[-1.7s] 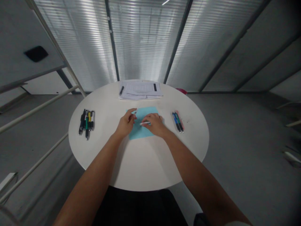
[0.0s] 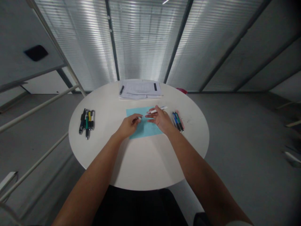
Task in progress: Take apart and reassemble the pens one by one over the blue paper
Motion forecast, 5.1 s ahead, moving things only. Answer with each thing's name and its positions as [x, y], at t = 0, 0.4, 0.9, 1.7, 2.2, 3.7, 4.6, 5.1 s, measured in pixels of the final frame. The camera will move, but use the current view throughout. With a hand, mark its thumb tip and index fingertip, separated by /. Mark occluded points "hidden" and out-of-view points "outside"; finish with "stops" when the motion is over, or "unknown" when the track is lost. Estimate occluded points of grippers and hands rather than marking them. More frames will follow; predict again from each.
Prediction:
white pen (barrel): [157, 110] [157, 109] [155, 111] [158, 109] [158, 109] [153, 114] [151, 114] [150, 116]
right hand: [156, 105]/[150, 110] [159, 104]/[151, 110] [151, 108]/[147, 113] [159, 104]/[151, 110] [155, 106]/[151, 111] [145, 117]/[147, 115] [148, 114]/[152, 110] [149, 111]/[151, 114]

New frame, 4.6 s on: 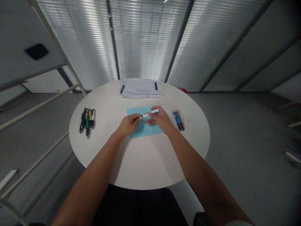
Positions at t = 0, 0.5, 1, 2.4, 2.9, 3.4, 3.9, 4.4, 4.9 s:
right hand: [148, 113]/[152, 110] [149, 110]/[152, 114] [153, 110]/[153, 112] stops

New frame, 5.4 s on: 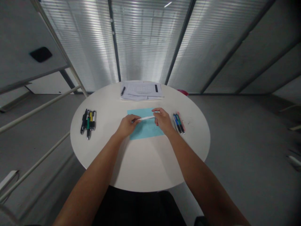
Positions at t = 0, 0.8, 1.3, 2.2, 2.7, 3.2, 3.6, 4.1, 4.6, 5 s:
white pen (barrel): [149, 117] [148, 116] [149, 115] [162, 116] [166, 116] [161, 114] [158, 116] [166, 114] [165, 117] [165, 119]
right hand: [154, 113]/[153, 112] [156, 111]/[155, 111] [158, 109]/[156, 109] [176, 104]/[172, 114] [169, 102]/[166, 110] [155, 109]/[157, 116] [153, 114]/[154, 121] [163, 106]/[161, 115] [165, 106]/[166, 103] [165, 106]/[167, 104]

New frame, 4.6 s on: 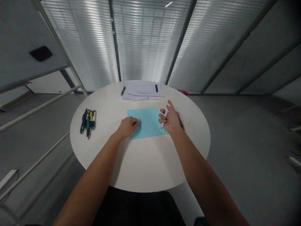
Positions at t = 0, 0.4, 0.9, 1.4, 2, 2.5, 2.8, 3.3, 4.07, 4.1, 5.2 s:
white pen (barrel): [165, 117] [166, 119] [166, 111] [166, 116] hidden hidden hidden [173, 118] stops
white pen with black grip and clip: [94, 120] [94, 120] [94, 120] [94, 120] [94, 120] [94, 120] [94, 120] [94, 120] [97, 116] [97, 116] [145, 116]
left hand: [138, 123]/[140, 124] [138, 123]/[140, 124] [138, 123]/[140, 123] [138, 123]/[140, 123] [138, 123]/[140, 123] [138, 123]/[140, 123] [129, 117]/[130, 115] [116, 117]/[110, 114] [115, 117]/[110, 115] [115, 117]/[110, 115] [139, 120]/[143, 117]
right hand: [166, 106]/[166, 103] [166, 106]/[167, 104] [165, 115]/[163, 105] [168, 118]/[163, 114] [172, 118]/[167, 115] [172, 117]/[168, 116] [159, 115]/[156, 113] [154, 119]/[150, 119] [154, 119]/[150, 119] [154, 119]/[150, 119] [157, 112]/[152, 112]

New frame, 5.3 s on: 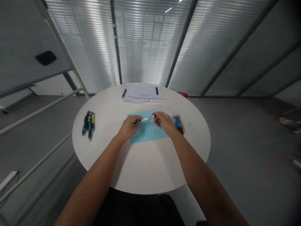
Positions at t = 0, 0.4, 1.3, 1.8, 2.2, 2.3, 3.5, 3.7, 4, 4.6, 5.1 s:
left hand: [139, 122]/[142, 119] [136, 116]/[136, 115] [136, 117]/[136, 116] [137, 117]/[137, 116] [136, 117]/[136, 116] stops

